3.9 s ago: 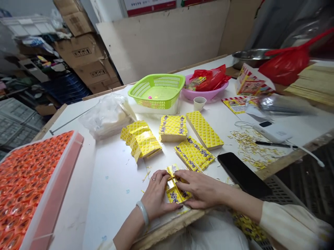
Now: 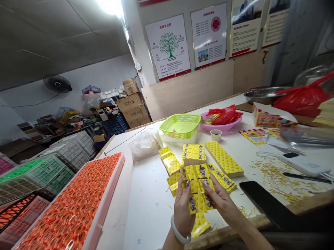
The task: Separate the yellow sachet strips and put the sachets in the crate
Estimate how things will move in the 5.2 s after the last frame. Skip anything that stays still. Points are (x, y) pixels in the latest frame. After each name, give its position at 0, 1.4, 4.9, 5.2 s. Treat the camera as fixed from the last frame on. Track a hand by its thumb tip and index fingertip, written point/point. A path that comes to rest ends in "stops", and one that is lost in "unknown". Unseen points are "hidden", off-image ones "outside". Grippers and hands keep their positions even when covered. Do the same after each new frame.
long yellow patterned strip: (191, 208) (187, 205) (193, 201) (194, 201)
slotted yellow card with purple print: (198, 187) (204, 205) hidden (199, 204)
left hand: (188, 184)/(181, 171) (175, 182)/(162, 181) (196, 205)/(192, 204) (195, 203)/(195, 210)
right hand: (206, 181)/(202, 169) (194, 184)/(192, 189) unknown

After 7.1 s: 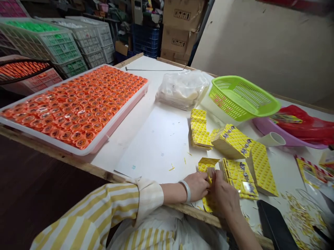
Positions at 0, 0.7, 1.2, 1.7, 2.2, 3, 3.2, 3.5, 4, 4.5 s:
long yellow patterned strip: (209, 186) (211, 186) (212, 191) (211, 192) (211, 195) (213, 194) stops
slotted yellow card with purple print: (211, 176) (218, 177) (221, 177) (218, 176) (217, 176) (217, 185) (220, 189) stops
left hand: (208, 191)/(208, 191) (211, 179)/(206, 170) (211, 180)/(208, 181) (211, 180)/(208, 182) (210, 180)/(219, 167) (210, 182)/(222, 175) (210, 188)/(223, 176) (210, 189)/(223, 175) (211, 188)/(225, 176) (213, 191)/(210, 190)
right hand: (213, 175)/(215, 178) (219, 178)/(223, 180) (222, 178)/(227, 181) (218, 177)/(224, 179) (214, 177)/(218, 174) (215, 186)/(220, 189) (219, 198)/(231, 195) (219, 196)/(225, 209) (219, 198)/(218, 206) (221, 199)/(220, 203)

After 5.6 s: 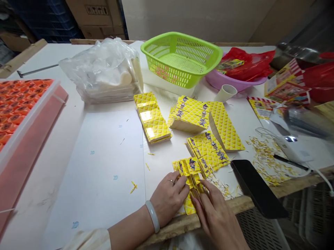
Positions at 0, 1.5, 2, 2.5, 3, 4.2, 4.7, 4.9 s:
slotted yellow card with purple print: (192, 181) (191, 182) (190, 180) (188, 181) (190, 182) (186, 184) stops
left hand: (187, 189)/(187, 187) (187, 194)/(192, 186) (185, 191)/(191, 184) (183, 175)/(185, 173) (181, 175)/(185, 175) (180, 182)/(185, 178) (182, 190)/(188, 187) (183, 188)/(186, 185)
right hand: (196, 199)/(195, 197) (207, 196)/(201, 185) (196, 181)/(195, 180) (196, 181)/(191, 184) (200, 177)/(198, 173) (193, 174)/(188, 173) (197, 191)/(192, 188) (197, 190)/(196, 193)

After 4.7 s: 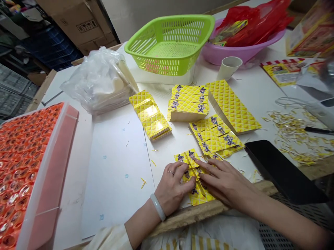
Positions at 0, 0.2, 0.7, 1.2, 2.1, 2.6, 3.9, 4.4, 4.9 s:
long yellow patterned strip: (194, 180) (196, 181) (193, 180) (197, 192) hidden hidden outside outside hidden
slotted yellow card with purple print: (193, 174) (195, 176) (192, 175) (196, 184) hidden hidden outside outside hidden
left hand: (189, 182)/(195, 179) (190, 180)/(193, 177) (192, 179)/(191, 170) (190, 181)/(191, 172) outside/(237, 242) outside/(281, 248) (247, 225)/(231, 216) (224, 197)/(205, 182) (196, 145)/(186, 150)
right hand: (206, 182)/(200, 179) (206, 181)/(206, 184) (203, 178)/(195, 169) (205, 181)/(199, 178) outside outside outside unknown

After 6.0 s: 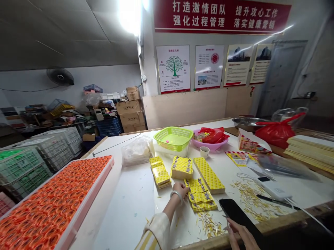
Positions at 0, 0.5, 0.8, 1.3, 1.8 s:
slotted yellow card with purple print: (199, 192) (198, 190) (200, 189) (196, 203) (189, 197)
left hand: (188, 187)/(186, 189) (189, 189)/(186, 190) (191, 184)/(189, 189) (187, 201)/(183, 199) (194, 237)/(185, 193)

